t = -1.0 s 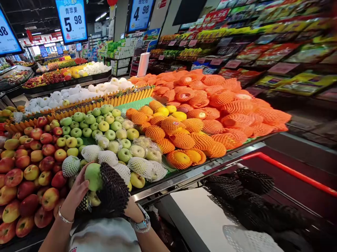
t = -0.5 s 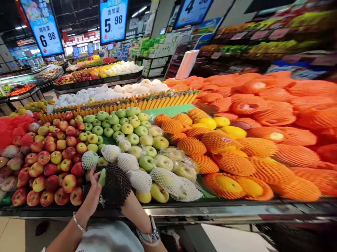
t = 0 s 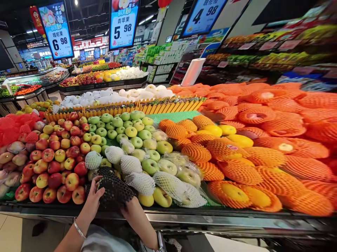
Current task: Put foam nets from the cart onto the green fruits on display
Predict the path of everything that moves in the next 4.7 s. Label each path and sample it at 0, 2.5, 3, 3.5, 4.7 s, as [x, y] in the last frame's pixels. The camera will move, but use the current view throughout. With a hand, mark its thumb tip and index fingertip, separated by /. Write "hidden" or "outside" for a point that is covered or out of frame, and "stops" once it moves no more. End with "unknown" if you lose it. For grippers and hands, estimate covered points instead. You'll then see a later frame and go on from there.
green apple: [107, 188] [98, 193] [108, 196] [114, 196] [123, 201]
black foam net: [113, 191] [98, 193] [107, 195] [114, 196] [123, 201]
right hand: [118, 197]/[108, 191] [101, 219]/[98, 216] [119, 216]/[128, 192] [106, 206]/[125, 185] [126, 216]/[131, 184]

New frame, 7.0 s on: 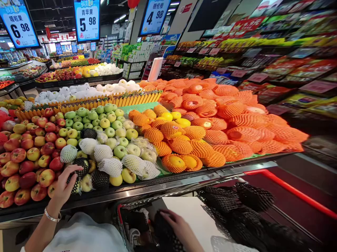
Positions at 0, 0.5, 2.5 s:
black foam net: [164, 224] [99, 191] [90, 181]
left hand: [75, 173]/[80, 169] [99, 191]/[98, 175] [71, 190]/[78, 179]
right hand: [159, 207]/[160, 212] [100, 194]/[101, 174] [106, 184]/[104, 180]

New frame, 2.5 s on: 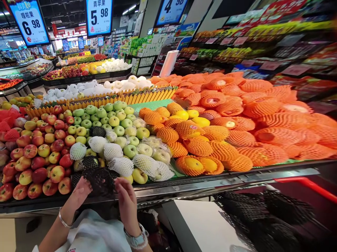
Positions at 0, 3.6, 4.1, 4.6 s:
black foam net: [101, 181] [112, 192] [106, 184] [103, 187]
yellow-green apple: hidden [100, 183] [94, 179] [92, 184]
left hand: [82, 188]/[88, 177] [104, 182]/[106, 177] [96, 179]/[95, 174] [94, 188]/[95, 178]
right hand: [118, 184]/[116, 181] [110, 197]/[105, 184] [107, 193]/[102, 191] [109, 193]/[105, 182]

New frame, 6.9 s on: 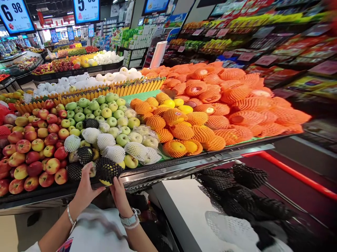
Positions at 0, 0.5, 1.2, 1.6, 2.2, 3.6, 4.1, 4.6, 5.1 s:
black foam net: [108, 170] [96, 167] [99, 169] [98, 171] [80, 152] [75, 123] stops
yellow-green apple: [107, 173] [96, 172] [97, 173] [96, 171] [79, 154] [75, 124] stops
black foam net: hidden hidden hidden hidden hidden hidden [147, 191] [115, 193] [108, 172]
left hand: [103, 184]/[92, 163] [95, 176]/[88, 162] [97, 176]/[91, 162] [88, 175]/[84, 163] [78, 156]/[70, 150] [83, 160]/[84, 156] [122, 182]/[123, 169] [115, 183]/[109, 180] [101, 175]/[100, 165]
right hand: [113, 177]/[109, 169] [102, 180]/[107, 166] [108, 182]/[103, 184] [110, 183]/[107, 178] [110, 179]/[107, 167] [155, 214]/[156, 216] [159, 183]/[163, 175] [127, 176]/[128, 165] [121, 181]/[116, 178]

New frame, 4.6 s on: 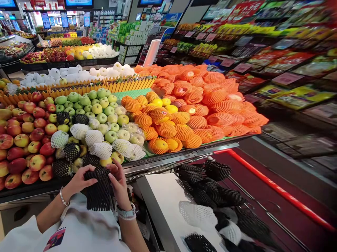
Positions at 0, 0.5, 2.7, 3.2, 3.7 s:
black foam net: [98, 188] [93, 168] [109, 179] [101, 186] [110, 164]
left hand: [98, 179]/[93, 175] [86, 171]/[86, 161] [100, 192]/[105, 187] [98, 205]/[100, 193] [101, 193]/[109, 180]
right hand: [111, 172]/[113, 161] [106, 176]/[100, 174] unknown

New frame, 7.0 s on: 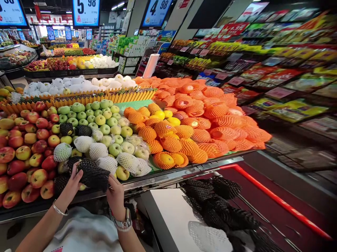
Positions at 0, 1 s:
black foam net: [94, 175] [93, 182]
left hand: [81, 169]/[81, 162] [80, 173]/[83, 170]
right hand: [106, 182]/[97, 177] [95, 187]/[96, 173]

